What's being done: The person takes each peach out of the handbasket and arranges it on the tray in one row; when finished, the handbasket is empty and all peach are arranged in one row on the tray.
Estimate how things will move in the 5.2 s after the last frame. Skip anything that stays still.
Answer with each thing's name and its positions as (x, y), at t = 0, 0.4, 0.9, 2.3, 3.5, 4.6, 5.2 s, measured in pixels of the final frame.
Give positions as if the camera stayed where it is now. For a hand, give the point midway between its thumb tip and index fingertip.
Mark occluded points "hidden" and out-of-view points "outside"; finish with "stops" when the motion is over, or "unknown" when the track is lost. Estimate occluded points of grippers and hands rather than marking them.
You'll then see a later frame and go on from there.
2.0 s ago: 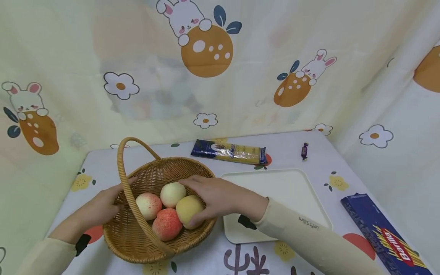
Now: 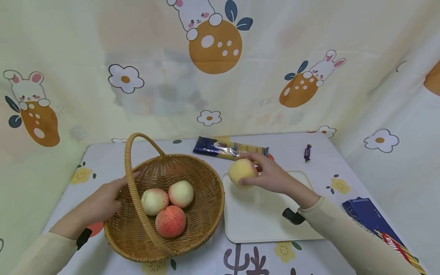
yellow peach with a red blush: (242, 173) (239, 191) stops
pale peach with pink speckles: (181, 194) (181, 194) (181, 194) (185, 195) (210, 171) (265, 190) (268, 191)
right hand: (245, 169) (241, 189) (240, 193) (192, 198) (211, 175) (266, 189) (268, 191)

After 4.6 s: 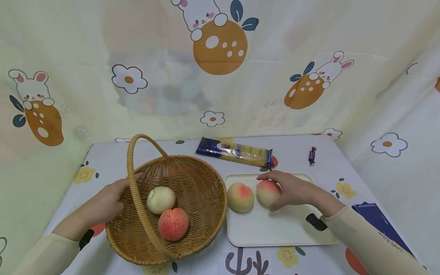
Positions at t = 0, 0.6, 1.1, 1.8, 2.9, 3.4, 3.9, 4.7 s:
deep red peach: (173, 224) (173, 224) (173, 224) (173, 224) (174, 226) (180, 226) (185, 225) (221, 178)
right hand: (270, 192) (271, 194) (264, 199) (236, 167) (183, 227) (191, 224) (190, 223) (227, 177)

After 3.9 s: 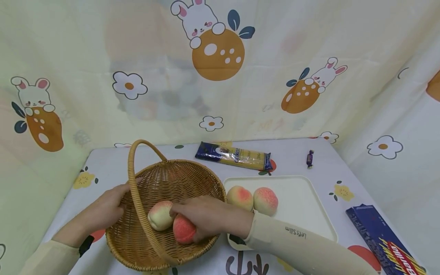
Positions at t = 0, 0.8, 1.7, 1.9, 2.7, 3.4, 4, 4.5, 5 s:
deep red peach: (185, 228) (220, 181) (287, 175) (290, 186) (291, 198) stops
right hand: (189, 226) (226, 180) (284, 175) (287, 184) (295, 197) (288, 195) (223, 174) (181, 203) (176, 216)

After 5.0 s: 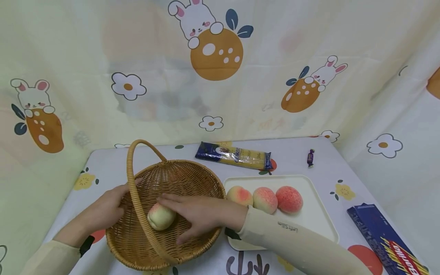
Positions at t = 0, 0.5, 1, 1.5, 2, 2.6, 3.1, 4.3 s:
cream and coral peach: (162, 215) (170, 222) (175, 226) (181, 228) (188, 197) (270, 174) (313, 186) (311, 198)
right hand: (175, 217) (180, 223) (183, 223) (190, 226) (194, 198) (270, 173) (311, 187) (311, 198)

